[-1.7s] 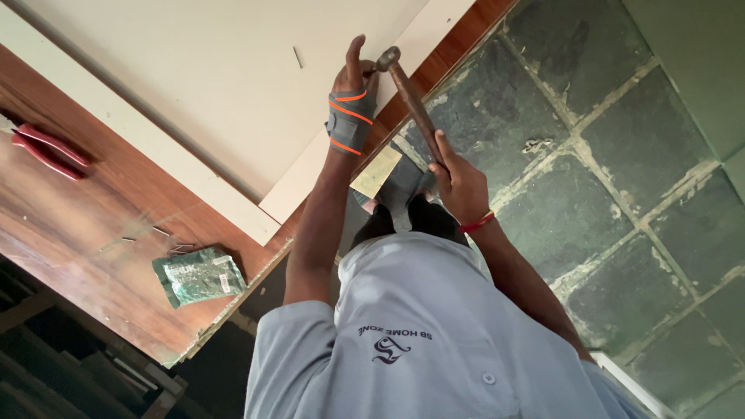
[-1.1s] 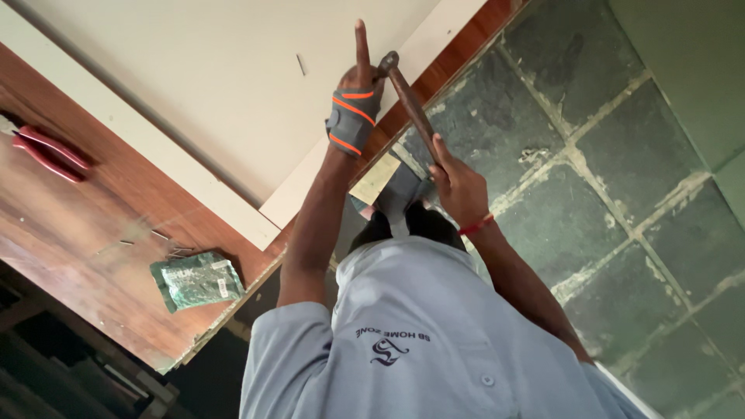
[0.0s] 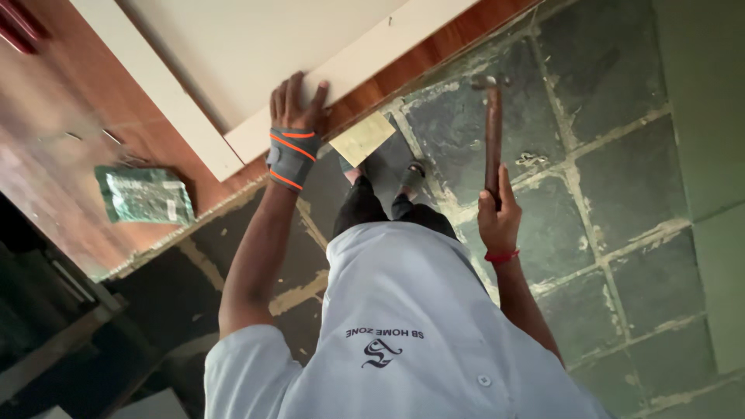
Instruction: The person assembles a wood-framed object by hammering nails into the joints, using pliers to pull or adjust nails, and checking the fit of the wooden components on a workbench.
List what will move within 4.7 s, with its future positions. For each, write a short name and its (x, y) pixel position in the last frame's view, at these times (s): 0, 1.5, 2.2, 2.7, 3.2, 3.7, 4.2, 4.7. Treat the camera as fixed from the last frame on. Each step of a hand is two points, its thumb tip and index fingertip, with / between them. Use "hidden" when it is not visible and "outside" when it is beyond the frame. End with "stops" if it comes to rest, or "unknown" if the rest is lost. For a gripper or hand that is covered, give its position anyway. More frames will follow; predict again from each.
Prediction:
ball-peen hammer with wooden handle: (494, 137) (512, 65) (480, 47) (520, 109) (456, 170) (455, 170) (427, 168) (399, 147)
thin steel nail: outside outside outside outside (273, 4) (288, 39) (300, 67) (310, 80)
left hand: (329, 107)/(323, 81) (329, 103)/(324, 78) (321, 97)/(314, 69) (303, 39)/(301, 17) outside outside (313, 61)/(312, 53) (317, 75)/(303, 54)
right hand: (485, 192)/(502, 163) (489, 121)/(529, 94) (455, 121)/(482, 97) (453, 141)/(461, 131) (430, 214)/(442, 209) (431, 216)/(438, 211) (429, 216)/(435, 207) (408, 197)/(416, 189)

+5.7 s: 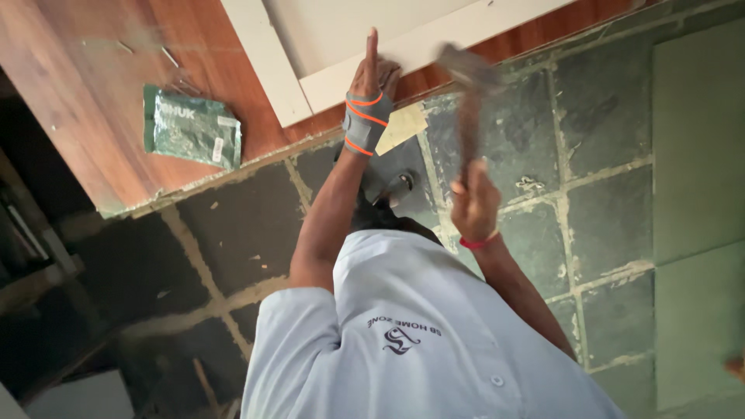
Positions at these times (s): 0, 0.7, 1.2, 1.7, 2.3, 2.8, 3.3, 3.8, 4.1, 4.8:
ball-peen hammer with wooden handle: (469, 122) (444, 93) (434, 98) (445, 94) (511, 61) (497, 71) (472, 97) (422, 138) (398, 134) (418, 135)
thin steel nail: (170, 56) (170, 56) (170, 56) (170, 56) (170, 56) (170, 56) (170, 56) (170, 56) (217, 66) (322, 89)
left hand: (395, 71)/(369, 31) (361, 95)/(359, 67) (360, 95)/(359, 66) (357, 90)/(358, 66) (356, 95)/(355, 66) (354, 96)/(355, 69) (344, 94)/(333, 67) (161, 57)/(157, 46) (160, 105)/(158, 88) (328, 89)/(327, 84)
right hand: (456, 181)/(474, 156) (458, 153)/(466, 118) (466, 155)/(468, 135) (462, 143)/(467, 110) (491, 138)/(513, 106) (477, 143)/(500, 112) (475, 158)/(487, 140) (408, 195)/(414, 181) (382, 187)/(390, 175) (404, 190)/(412, 173)

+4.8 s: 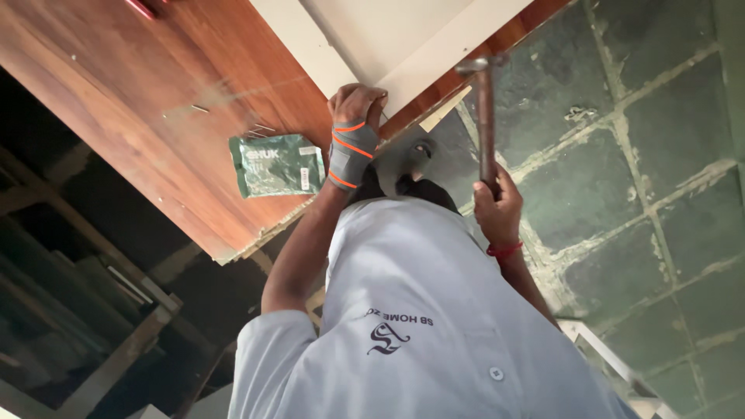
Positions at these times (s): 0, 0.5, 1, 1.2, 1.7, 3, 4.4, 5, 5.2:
ball-peen hammer with wooden handle: (485, 122) (442, 130) (462, 142) (427, 137) (433, 131) (426, 124) (185, 42) stops
red-handled pliers: (142, 7) hidden hidden hidden hidden hidden outside (299, 62) (340, 87)
thin steel nail: (382, 107) (381, 92) (382, 96) (380, 95) (382, 87) hidden hidden hidden hidden
left hand: (383, 99)/(382, 94) (383, 95)/(384, 88) (382, 95)/(384, 88) (382, 95)/(383, 88) (382, 93)/(380, 82) (363, 123)/(356, 112) (241, 161)/(240, 156) (306, 88)/(311, 69) (368, 122)/(367, 113)
right hand: (479, 185)/(483, 164) (459, 180)/(470, 149) (468, 190)/(481, 167) (458, 185)/(466, 160) (464, 177)/(467, 151) (469, 159)/(471, 132) outside (343, 154)/(329, 144) (368, 148)/(363, 134)

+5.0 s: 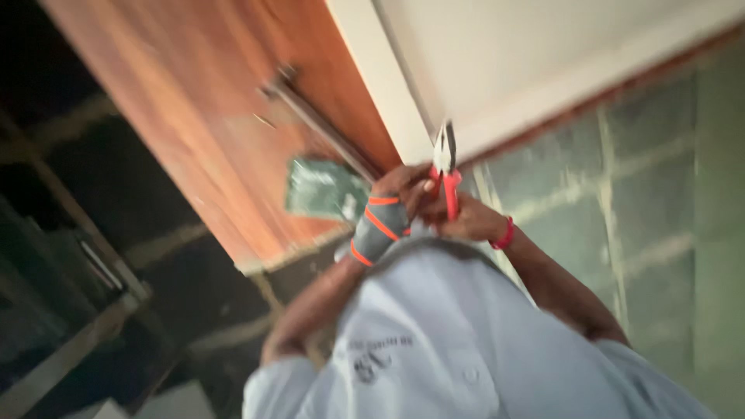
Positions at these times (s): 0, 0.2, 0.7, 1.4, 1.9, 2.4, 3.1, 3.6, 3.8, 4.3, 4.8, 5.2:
red-handled pliers: (445, 172) (459, 190) (441, 185) (460, 192) (440, 200) (502, 173) (516, 160) (527, 165) (565, 159) (549, 118) (532, 128) (534, 132)
left hand: (425, 178)/(427, 158) (467, 206)/(462, 195) (447, 185)/(443, 195) (469, 197)/(475, 203) (463, 207)/(477, 217) (525, 169)/(539, 182) (546, 159)/(558, 173) (565, 171)/(563, 188) (590, 160)/(589, 174) (558, 120)/(565, 130) (554, 131)/(560, 136) (561, 133)/(569, 138)
right hand: (435, 228)/(420, 216) (457, 224)/(452, 210) (470, 216)/(471, 186) (484, 230)/(457, 238) (462, 231)/(454, 225) (517, 223)/(490, 205) (536, 203)/(511, 209) (520, 213)/(519, 211) (550, 212)/(538, 196) (569, 172)/(538, 165) (561, 174)/(538, 171) (550, 172)/(535, 175)

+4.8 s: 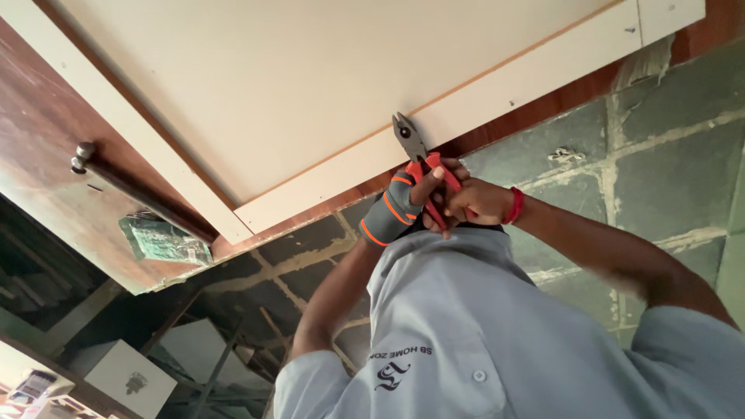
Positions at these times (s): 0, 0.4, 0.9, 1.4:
red-handled pliers: (420, 161) (424, 165) (425, 164) (442, 183)
left hand: (438, 168)/(455, 165) (443, 173)/(461, 170) (446, 174)/(457, 190) (468, 192)/(469, 206)
right hand: (452, 212)/(428, 209) (445, 207)/(430, 208) (435, 205)/(436, 217) (435, 207)/(433, 216)

